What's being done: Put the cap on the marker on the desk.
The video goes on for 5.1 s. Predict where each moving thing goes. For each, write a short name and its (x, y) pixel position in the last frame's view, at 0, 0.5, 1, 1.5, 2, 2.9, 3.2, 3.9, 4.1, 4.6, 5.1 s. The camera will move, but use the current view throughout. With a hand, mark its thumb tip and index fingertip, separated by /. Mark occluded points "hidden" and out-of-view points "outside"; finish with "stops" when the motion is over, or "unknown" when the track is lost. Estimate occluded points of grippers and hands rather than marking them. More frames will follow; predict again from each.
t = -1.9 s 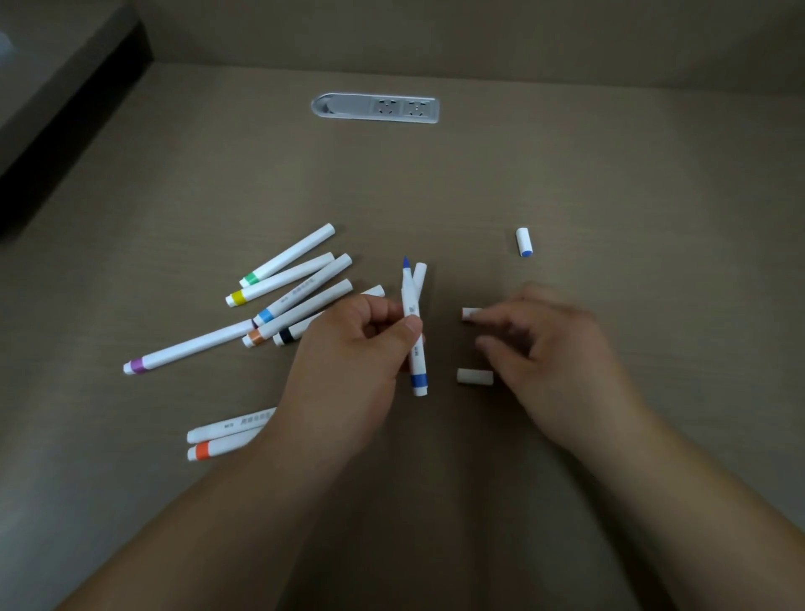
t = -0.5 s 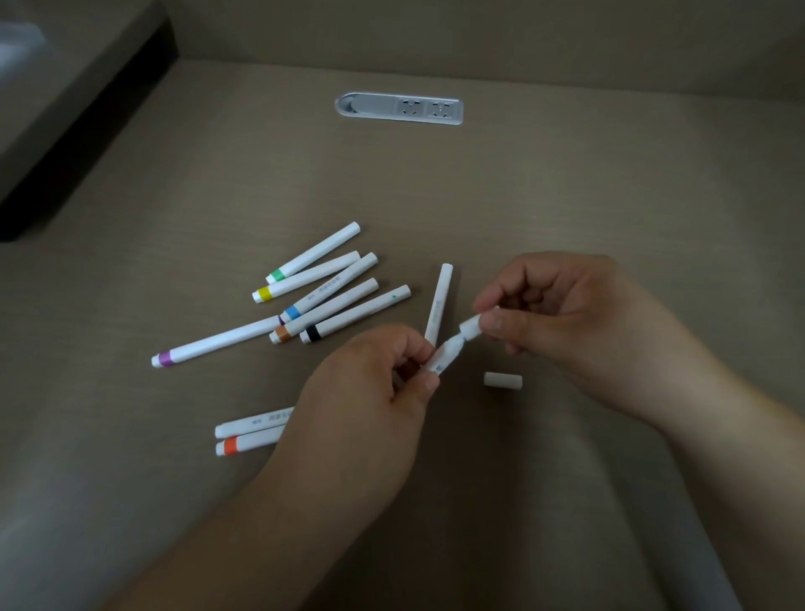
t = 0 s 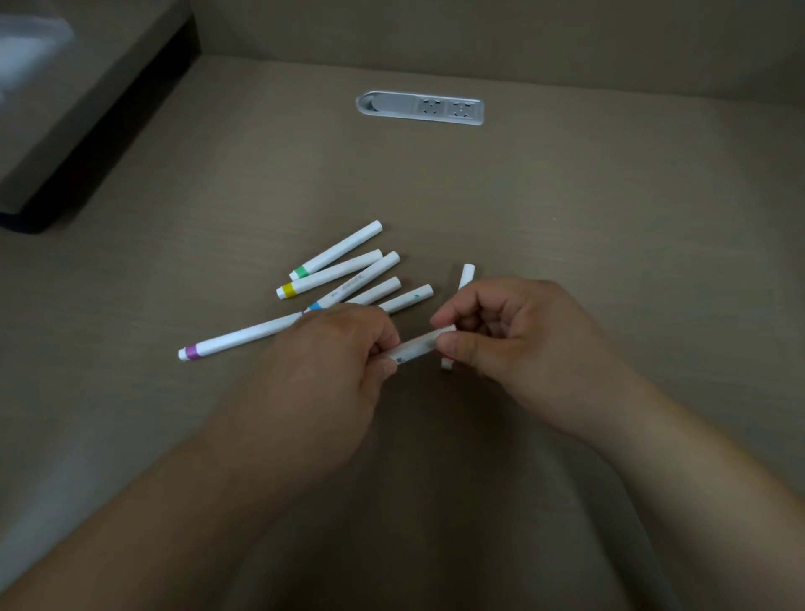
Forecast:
white marker with dark blue band: (394, 357) (276, 369) (300, 372) stops
marker cap with blue end: (441, 335) (338, 356) (338, 356) (338, 356) (338, 356) (338, 356) (338, 356) (338, 356) hidden hidden hidden
all-white marker: (301, 414) (301, 414) (305, 402) (437, 337) (505, 366) (338, 355) (316, 390) (266, 424) stops
all-white marker cap: (519, 380) (519, 380) (519, 380) (496, 375) (565, 296) (383, 335) (366, 370) (357, 376) hidden hidden hidden
white marker with orange band: (303, 435) (303, 435) (303, 435) (303, 435) (303, 435) (303, 435) (303, 435) (328, 437) (360, 379) (433, 376) (455, 375)
marker cap with orange end: (524, 318) (524, 318) (524, 318) (524, 318) (524, 318) (524, 318) (527, 319) (459, 363) (457, 363) (500, 305) (479, 315)
left hand: (396, 347)/(402, 354) (296, 357)/(300, 347) (317, 384)/(320, 372) (442, 337)/(436, 340) (492, 385)/(493, 379) (325, 353)/(326, 351) (308, 377)/(308, 373) (355, 416)/(358, 405) (382, 349)/(374, 356) (448, 360)/(442, 360) (465, 363)/(464, 359)
right hand: (433, 337)/(434, 325) (450, 323)/(447, 317) (512, 336)/(514, 328) (496, 389)/(499, 382) (557, 308)/(587, 279) (567, 320)/(570, 304) (526, 332)/(519, 307) (450, 375)/(459, 367) (448, 379)/(456, 366) (489, 315)/(513, 282) (466, 329)/(489, 310)

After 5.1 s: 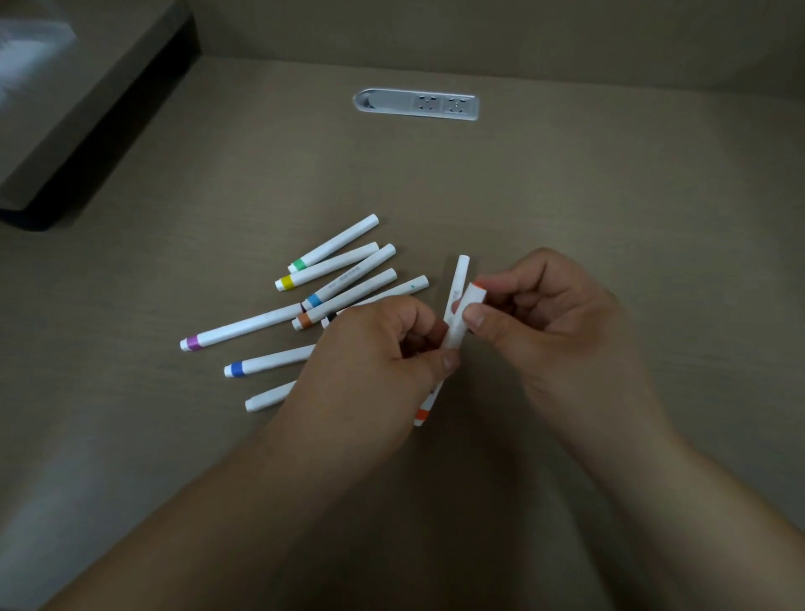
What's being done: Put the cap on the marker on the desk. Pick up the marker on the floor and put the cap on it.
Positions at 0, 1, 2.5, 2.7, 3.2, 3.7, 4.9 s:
white marker with orange band: (448, 357) (392, 384) hidden hidden hidden hidden hidden
marker cap with orange end: (472, 300) (422, 375) hidden hidden hidden hidden hidden
left hand: (459, 348)/(458, 344) (406, 377)/(401, 358) unknown
right hand: (460, 314)/(481, 294) (471, 353)/(481, 344) unknown

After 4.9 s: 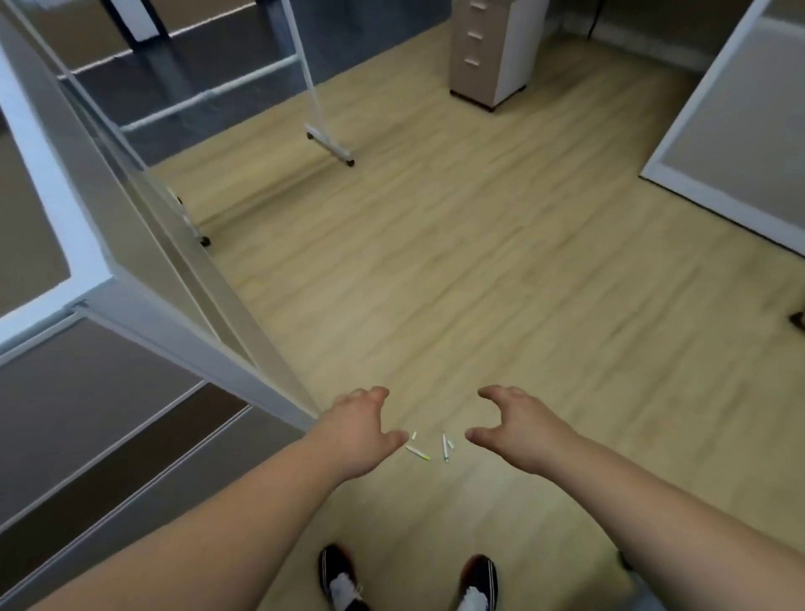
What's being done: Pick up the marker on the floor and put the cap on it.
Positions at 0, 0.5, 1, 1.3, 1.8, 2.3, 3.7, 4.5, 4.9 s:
white marker with lime band: (418, 452) (418, 452) (418, 452) (418, 452) (417, 449) (392, 443) (405, 414) (417, 417) (419, 415)
marker cap with teal end: (414, 435) (414, 435) (414, 435) (414, 435) (414, 435) (414, 432) (418, 441) (423, 450) (423, 450)
left hand: (407, 430)/(382, 390) (397, 415)/(383, 392) (413, 432)/(401, 417) (413, 441)/(404, 430) (425, 455)/(418, 452) (394, 454)/(393, 452) (407, 415)/(409, 412) (420, 420)/(421, 416) (422, 419)/(424, 415)
right hand: (465, 429)/(480, 387) (431, 414)/(450, 390) (438, 427)/(448, 409) (432, 436)/(440, 419) (431, 445)/(433, 435) (418, 433)/(419, 438) (417, 438)/(423, 443) (449, 442)/(452, 442) (446, 436)/(447, 435)

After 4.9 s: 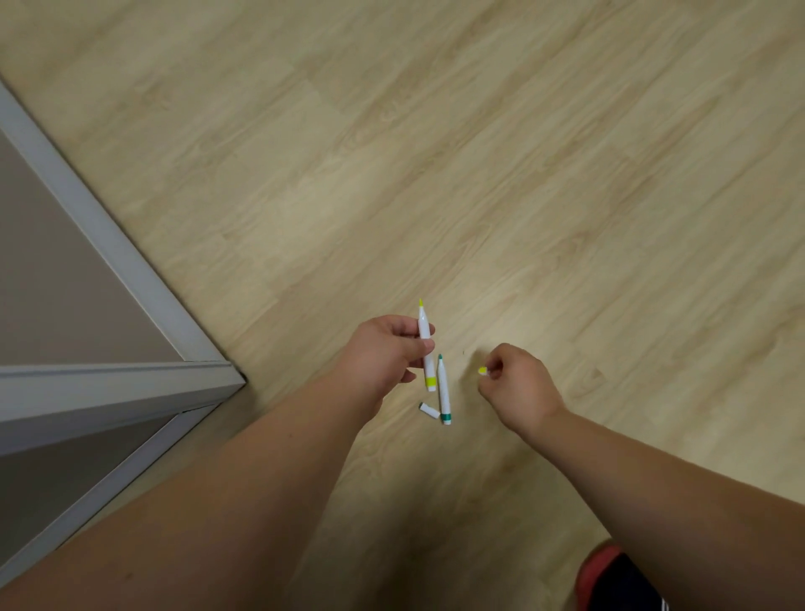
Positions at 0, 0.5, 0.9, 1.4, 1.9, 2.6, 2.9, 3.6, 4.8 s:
white marker with lime band: (426, 345) (428, 334) (434, 369) (428, 368) (387, 385) (364, 404) (353, 414) stops
marker cap with lime end: (483, 370) (455, 369) (460, 307) (445, 326) (400, 351) hidden hidden hidden hidden
white marker with teal band: (444, 389) (444, 389) (444, 389) (444, 389) (444, 389) (396, 381) (369, 375) (350, 376) (374, 392)
marker cap with teal end: (429, 411) (429, 411) (429, 411) (429, 411) (429, 411) (429, 411) (426, 405) (418, 388) (406, 359)
left hand: (431, 344)/(433, 332) (433, 335)/(436, 322) (439, 371)/(448, 360) (436, 370)/(442, 359) (397, 387)/(395, 379) (418, 374)/(407, 377) (403, 366)/(395, 372) (386, 361)/(378, 367) (408, 380)/(401, 386)
right hand: (487, 376)/(489, 374) (457, 376)/(459, 370) (458, 304)/(468, 295) (445, 328)/(449, 321) (451, 353)/(456, 354) (423, 385)/(433, 397) (407, 394)/(414, 394) (426, 394)/(420, 389) (411, 366)/(415, 359)

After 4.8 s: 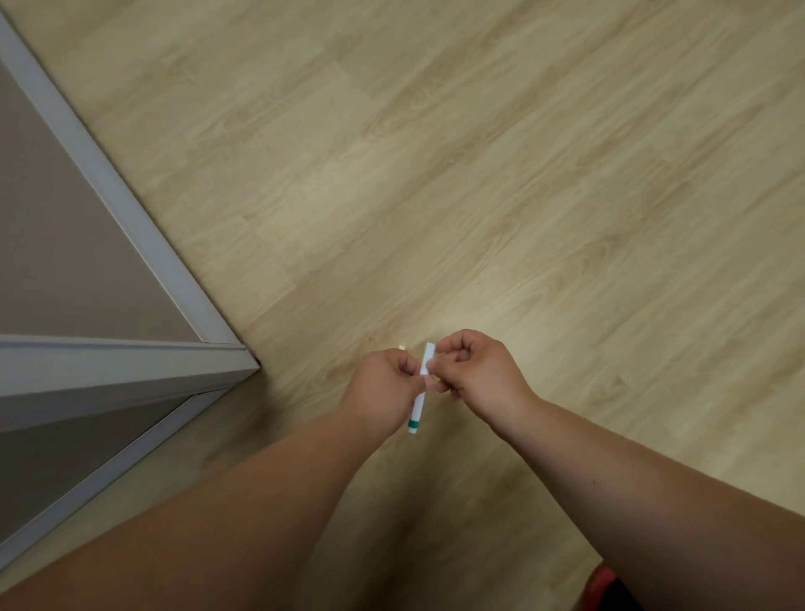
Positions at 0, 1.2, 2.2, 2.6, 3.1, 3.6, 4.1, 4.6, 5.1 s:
white marker with lime band: (402, 349) (435, 331) hidden hidden hidden hidden hidden hidden hidden
white marker with teal band: (421, 388) (527, 312) hidden hidden hidden hidden hidden hidden hidden
marker cap with teal end: (429, 354) (527, 263) hidden hidden hidden hidden hidden hidden hidden
left hand: (429, 376)/(421, 382) (435, 326)/(425, 332) unknown
right hand: (433, 362)/(438, 355) (484, 367)/(494, 363) unknown

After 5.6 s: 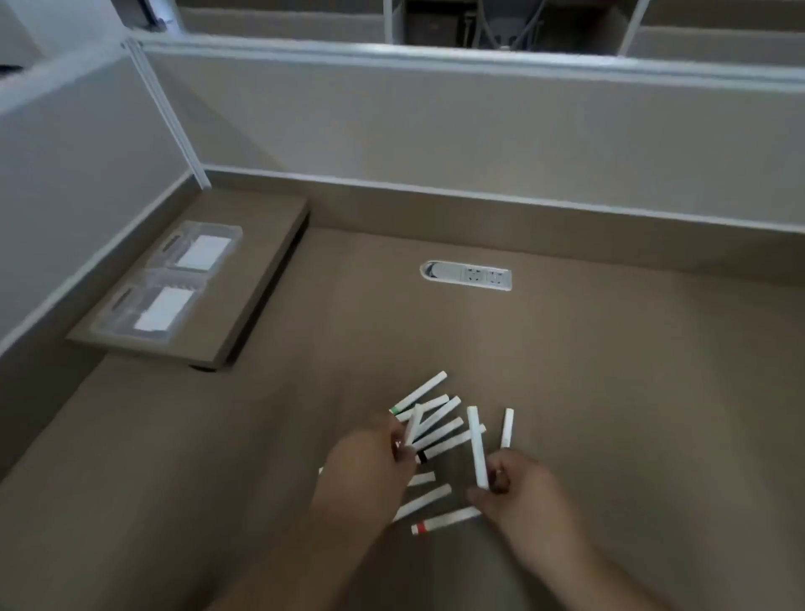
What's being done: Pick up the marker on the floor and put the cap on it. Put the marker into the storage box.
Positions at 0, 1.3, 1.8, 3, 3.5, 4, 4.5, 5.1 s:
white marker with orange band: (447, 519) (477, 496) (532, 469) hidden hidden hidden hidden hidden
white marker with teal band: (478, 451) (501, 411) (562, 392) (557, 405) stops
marker cap with teal end: (473, 416) (500, 400) (561, 380) stops
clear plastic storage box: (174, 278) (174, 278) (174, 278) (174, 278) (174, 278) (191, 279) (238, 297) (274, 306)
white marker with green band: (418, 393) (460, 371) (521, 358) stops
white marker with yellow band: (423, 407) (461, 384) (520, 367) stops
white marker with light blue band: (435, 418) (496, 378) (551, 358) (542, 355) stops
white marker with red band: (507, 435) (518, 399) (578, 380) (568, 399) stops
left hand: (410, 443)/(406, 443) (482, 431)/(459, 389) (541, 408)/(517, 369) (358, 366)/(322, 318) (185, 324)/(148, 280) (206, 332)/(189, 300) (259, 351)/(243, 310) (204, 294)/(208, 294)
right hand: (470, 499)/(485, 499) (478, 446)/(487, 400) (540, 414)/(548, 375) (388, 357)/(403, 314) (221, 319)/(236, 278) (205, 305)/(221, 274) (246, 308)/(250, 297) (296, 304)/(285, 297)

